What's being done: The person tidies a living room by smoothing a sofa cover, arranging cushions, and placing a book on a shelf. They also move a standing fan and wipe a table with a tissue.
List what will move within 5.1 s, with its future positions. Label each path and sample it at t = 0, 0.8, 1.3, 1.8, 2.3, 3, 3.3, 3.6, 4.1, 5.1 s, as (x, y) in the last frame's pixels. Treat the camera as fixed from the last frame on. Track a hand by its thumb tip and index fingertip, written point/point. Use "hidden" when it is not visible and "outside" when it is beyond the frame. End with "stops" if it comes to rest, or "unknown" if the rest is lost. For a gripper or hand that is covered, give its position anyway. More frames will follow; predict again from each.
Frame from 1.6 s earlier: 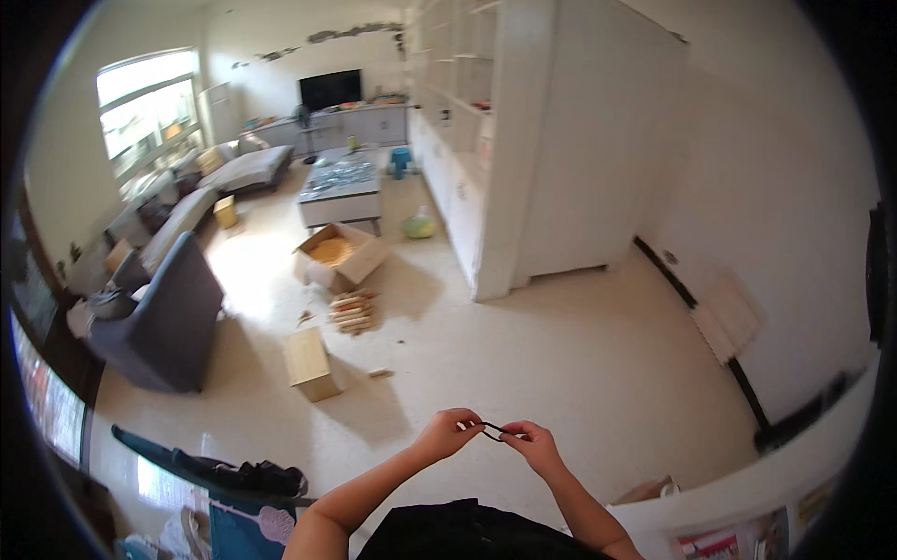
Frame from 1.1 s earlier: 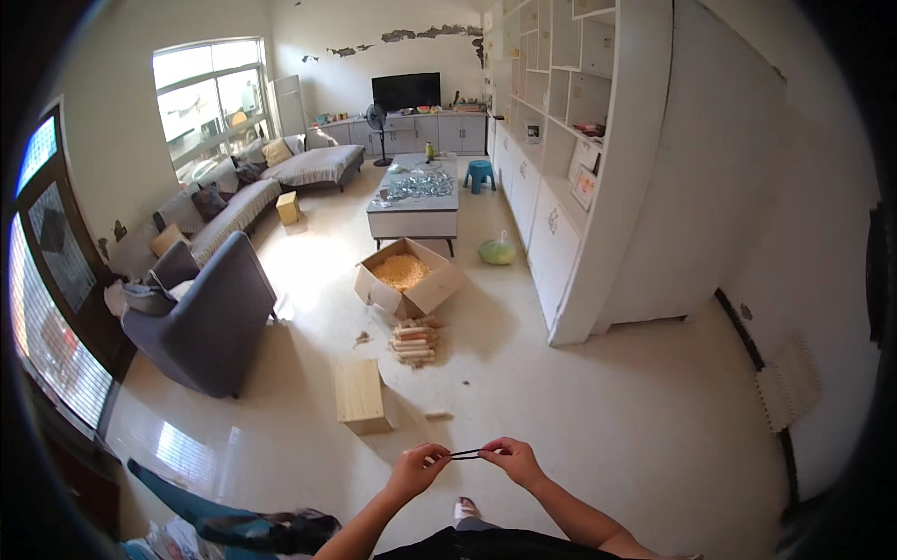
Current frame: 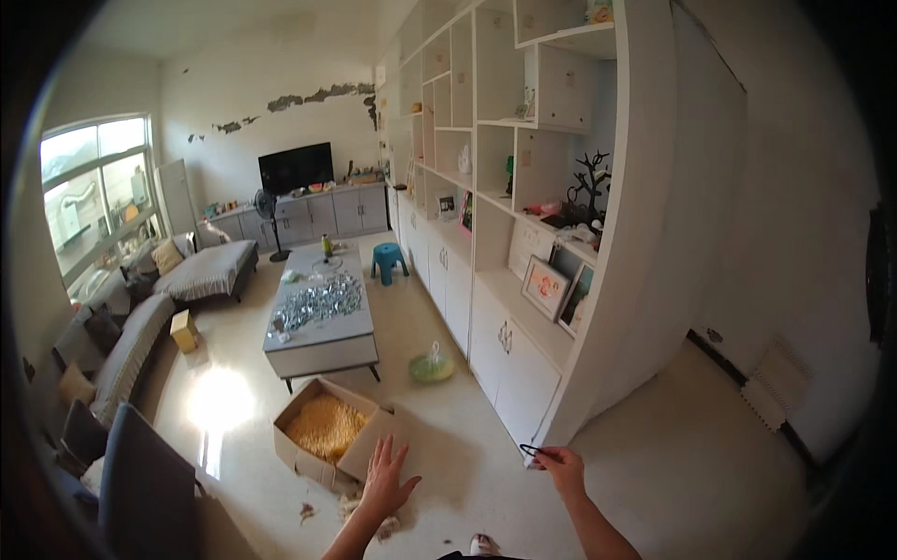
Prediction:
black hair tie: (531, 451) (541, 216) (583, 153) (599, 157) (568, 151) hidden hidden hidden hidden hidden
left hand: (418, 477)/(406, 444) (460, 312)/(460, 289) (461, 276)/(464, 256) (456, 275)/(458, 257) (436, 288)/(437, 271) (367, 356)/(350, 339) (361, 386)/(338, 370) (334, 440)/(304, 431) (305, 466)/(275, 458) (223, 415)/(196, 402)
right hand: (537, 453)/(538, 449) (558, 245)/(561, 239) (596, 168)/(599, 166) (607, 172)/(611, 168) (523, 215)/(526, 204) (440, 315)/(439, 302) (423, 333)/(419, 321) (381, 352)/(372, 338) (343, 370)/(335, 357) (269, 359)/(270, 342)

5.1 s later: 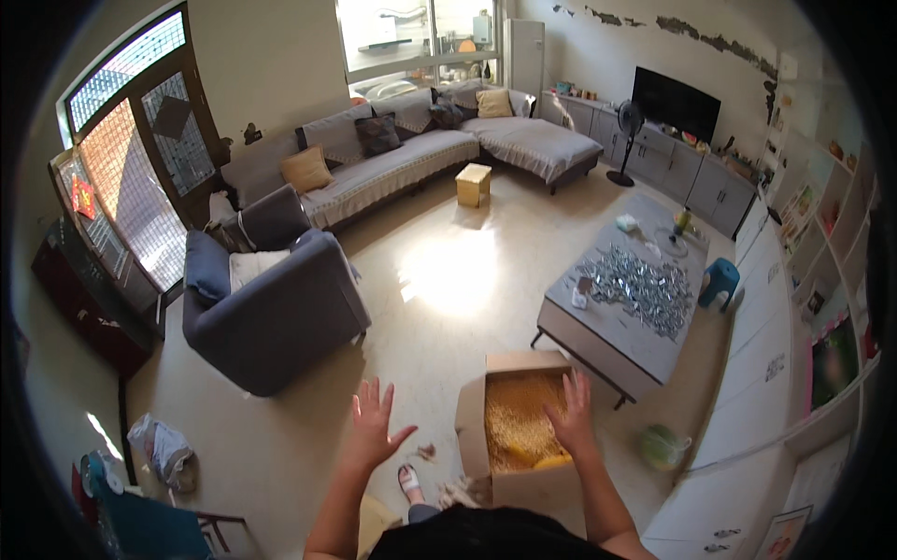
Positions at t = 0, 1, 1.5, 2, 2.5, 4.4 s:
left hand: (414, 429)/(391, 386) (361, 271)/(353, 244) (409, 193)/(404, 173) (431, 152)/(431, 139) (438, 127)/(436, 116) (501, 107)/(512, 102)
right hand: (544, 405)/(566, 377) (462, 268)/(483, 255) (478, 191)/(497, 181) unknown

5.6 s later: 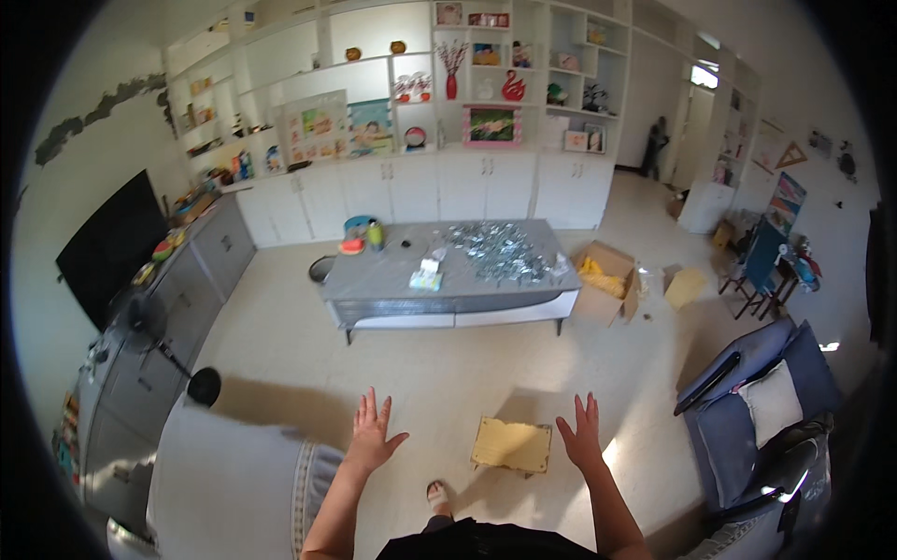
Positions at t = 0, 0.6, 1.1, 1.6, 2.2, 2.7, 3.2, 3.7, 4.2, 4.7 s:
left hand: (406, 435)/(388, 399) (382, 352)/(372, 321) (360, 346)/(348, 319) (348, 346)/(337, 319) (299, 335)/(276, 315) (256, 323)/(230, 313) (211, 288)/(188, 283) (186, 289)/(165, 292) (163, 309)/(144, 315) (166, 313)/(153, 320)
right hand: (555, 420)/(577, 394) (506, 338)/(524, 317) (492, 324)/(512, 307) (466, 315)/(483, 300) (397, 282)/(405, 269) (300, 273)/(299, 262) (240, 253)/(239, 244) unknown

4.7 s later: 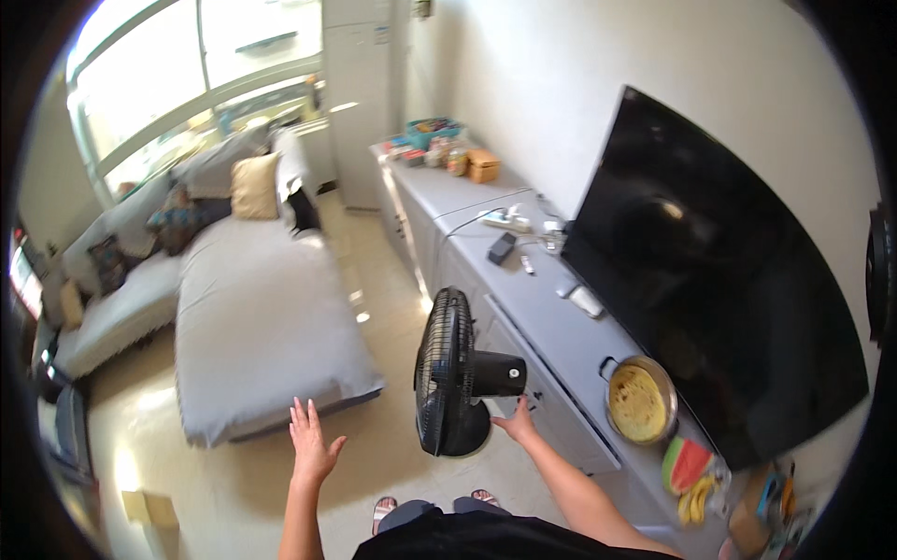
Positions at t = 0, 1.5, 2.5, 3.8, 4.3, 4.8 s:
black standing fan: (451, 372) (464, 389) (483, 399) (475, 402) (475, 401) (476, 392)
left hand: (343, 443)/(308, 402) (405, 513)/(354, 499) (423, 517)/(373, 511) (431, 547)/(381, 551) (423, 550)/(373, 554) outside
right hand: (487, 421)/(518, 392) (512, 383)/(477, 355) (513, 366)/(470, 364) (515, 381)/(476, 359) (515, 379)/(474, 358) (447, 314)/(419, 277)

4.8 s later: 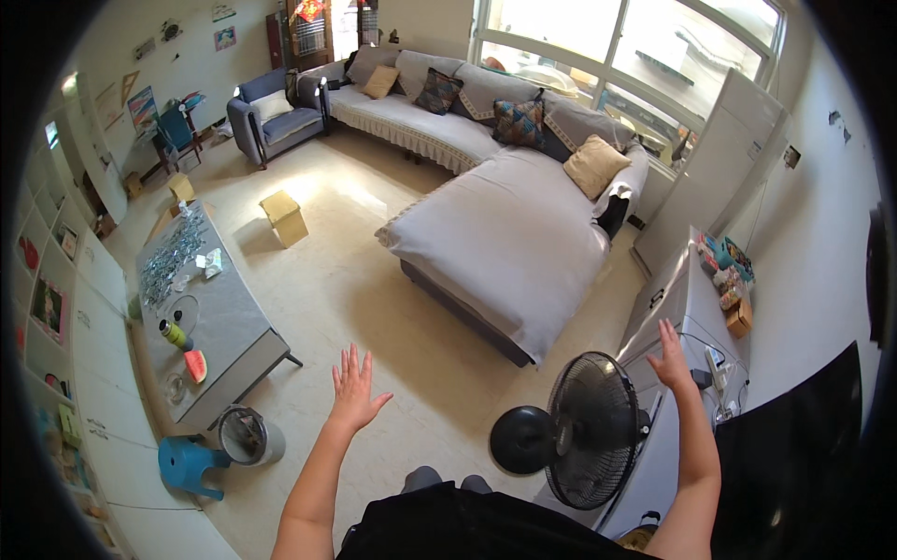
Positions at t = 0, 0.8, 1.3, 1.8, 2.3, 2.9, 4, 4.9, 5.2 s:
left hand: (391, 398)/(367, 354) (274, 313)/(247, 293) (230, 269)/(205, 263) (214, 224)/(195, 221) (198, 219)/(180, 225) (172, 222)/(156, 232) (208, 208)/(204, 217) (318, 216)/(350, 217) unknown
right hand: (647, 360)/(661, 321) (389, 244)/(386, 213) (276, 215)/(269, 198) (258, 182)/(254, 169) (219, 177)/(212, 171) (178, 204)/(166, 208) (181, 221)/(166, 231) (262, 265)/(252, 290) (314, 288)/(310, 318)

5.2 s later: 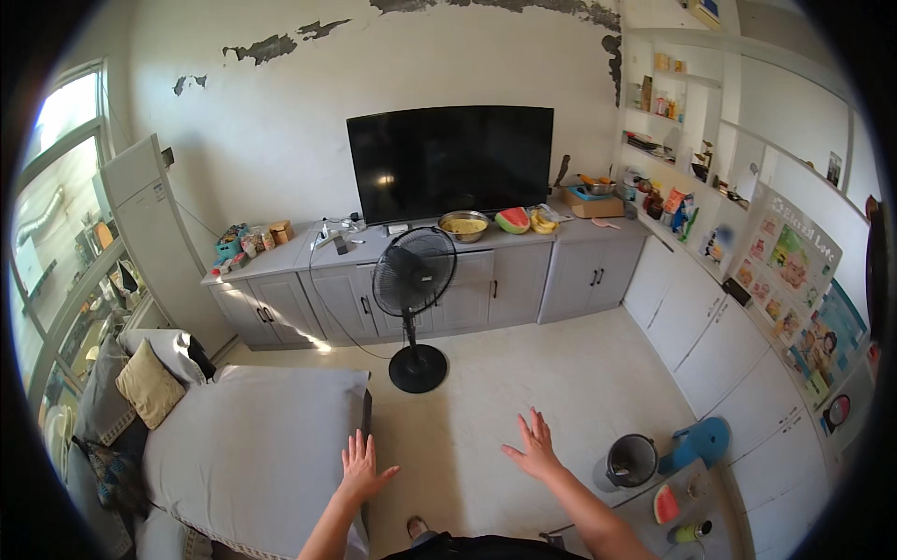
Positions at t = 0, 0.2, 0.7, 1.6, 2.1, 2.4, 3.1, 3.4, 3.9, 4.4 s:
black standing fan: (413, 274) (413, 274) (413, 274) (420, 288) (415, 286) (414, 288) (415, 290) (414, 286) (405, 295) (409, 297)
right hand: (503, 449)/(522, 416) (494, 415)/(516, 388) (489, 353)/(515, 337) (458, 350)/(489, 349) (449, 348)/(479, 351) (449, 348)/(478, 351) unknown

